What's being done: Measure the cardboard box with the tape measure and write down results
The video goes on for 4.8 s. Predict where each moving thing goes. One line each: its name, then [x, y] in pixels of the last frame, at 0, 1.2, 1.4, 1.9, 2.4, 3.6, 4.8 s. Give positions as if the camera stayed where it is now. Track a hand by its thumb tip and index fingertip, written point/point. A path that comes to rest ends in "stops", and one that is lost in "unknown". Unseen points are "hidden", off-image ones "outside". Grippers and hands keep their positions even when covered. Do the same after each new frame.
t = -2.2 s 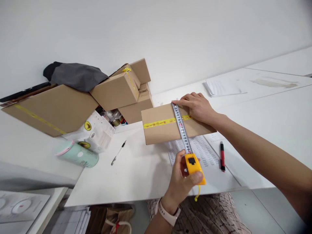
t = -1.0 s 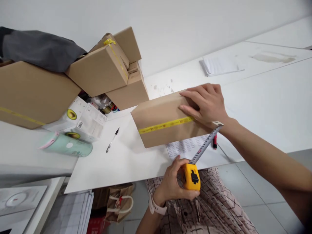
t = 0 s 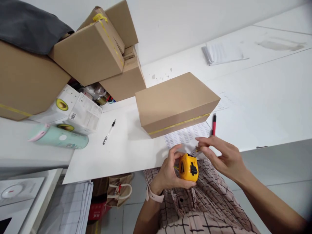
yellow tape measure: [188, 168] [152, 101] stops
red and black pen: [214, 125] [217, 139] [218, 141] [217, 138] stops
left hand: [196, 187]/[181, 145] [202, 163]/[203, 151] [209, 170]/[204, 152] [203, 163]/[203, 151] stops

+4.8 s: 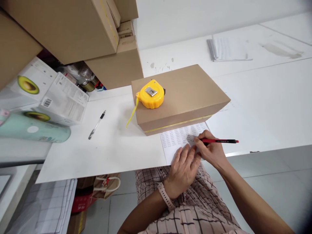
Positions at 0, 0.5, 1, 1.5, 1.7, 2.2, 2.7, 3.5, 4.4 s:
yellow tape measure: [152, 95] [152, 95] [152, 95] [152, 95] [152, 95] [152, 95] [152, 95] [152, 95] [188, 137]
red and black pen: [215, 140] [215, 140] [216, 140] [217, 140] [216, 140] [216, 140] [217, 140] [247, 133] [247, 133]
left hand: [196, 164]/[200, 152] [196, 165]/[199, 152] [196, 164]/[199, 152] [196, 165]/[200, 152] [196, 165]/[199, 152] [196, 164]/[199, 152] [196, 164]/[200, 153] [198, 162]/[200, 150] [209, 141]/[186, 110]
right hand: [194, 138]/[200, 143] [194, 139]/[200, 144] [195, 138]/[200, 143] [195, 138]/[200, 143] [195, 138]/[200, 142] [195, 138]/[200, 143] [196, 138]/[201, 142] [233, 127]/[224, 115] [267, 126]/[216, 119]

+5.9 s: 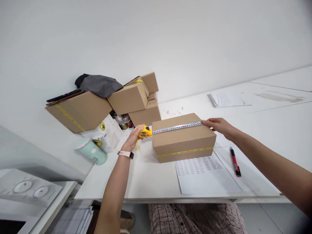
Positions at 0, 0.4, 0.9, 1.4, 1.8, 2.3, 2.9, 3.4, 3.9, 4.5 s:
cardboard box with yellow tape: [183, 138] [183, 138] [183, 138] [183, 138] [183, 138] [182, 129] [179, 123] [179, 125] stops
yellow tape measure: [145, 133] [180, 185] [201, 185] [200, 183] [156, 170] [153, 145] [198, 178] [204, 184] [200, 160] [194, 155]
left hand: [145, 126]/[146, 126] [183, 186]/[185, 167] [190, 173]/[198, 166] [191, 177]/[197, 168] [159, 171]/[153, 158] [157, 145]/[153, 136] [207, 185]/[198, 167] [214, 193]/[202, 172] [208, 161]/[195, 146] [199, 153]/[191, 140]
right hand: [199, 121]/[203, 126] [191, 111]/[192, 116] [174, 116]/[177, 119] [175, 112]/[179, 117] [213, 120]/[206, 121] [193, 107]/[194, 111] [184, 101]/[188, 110] [181, 104]/[185, 110] stops

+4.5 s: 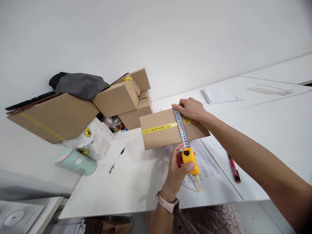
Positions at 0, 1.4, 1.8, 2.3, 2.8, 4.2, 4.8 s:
cardboard box with yellow tape: [173, 128] [179, 141] stops
yellow tape measure: [189, 161] [195, 209] [197, 213] [160, 146] [162, 138] stops
red and black pen: [234, 169] [234, 169] [234, 169] [228, 160] [261, 171] [231, 178] [230, 177]
left hand: [195, 163]/[186, 145] [205, 232]/[192, 189] outside/[184, 187] [166, 159]/[156, 143] [202, 191]/[202, 178] [215, 204]/[215, 189] [216, 206]/[216, 190]
right hand: [173, 104]/[180, 110] [216, 165]/[213, 152] [217, 187]/[217, 181] [226, 162]/[227, 157] [254, 176]/[257, 170] [210, 171]/[219, 181] [209, 170]/[219, 181]

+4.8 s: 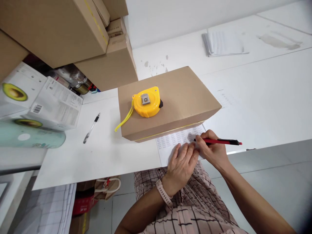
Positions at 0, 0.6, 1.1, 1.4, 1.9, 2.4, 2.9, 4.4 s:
right hand: [196, 135]/[203, 143] [196, 135]/[203, 143] [196, 134]/[205, 143] [199, 133]/[201, 134] [196, 135]/[203, 140] stops

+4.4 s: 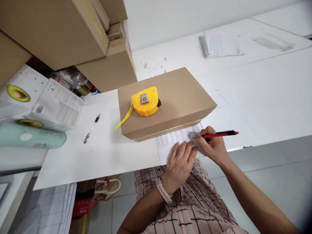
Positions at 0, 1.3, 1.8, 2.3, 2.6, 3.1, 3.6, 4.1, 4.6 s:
yellow tape measure: [145, 101] [150, 102] [161, 144] [83, 111] [91, 109] [107, 103] [158, 164] [187, 157] [184, 162]
red and black pen: [216, 135] [234, 134] stops
left hand: [193, 159]/[196, 147] [163, 114]/[151, 94] [183, 172]/[163, 128] [72, 103]/[79, 105] [80, 102]/[88, 105] [99, 96]/[104, 99] [171, 209]/[166, 156] [193, 187]/[195, 151] [198, 207]/[193, 158]
right hand: [195, 134]/[202, 139] [231, 119]/[224, 113] [243, 144]/[216, 134] [208, 67]/[216, 67] [189, 76]/[192, 75] [187, 78]/[193, 88] [178, 44]/[184, 57] [151, 74]/[161, 78] [154, 55]/[162, 68]

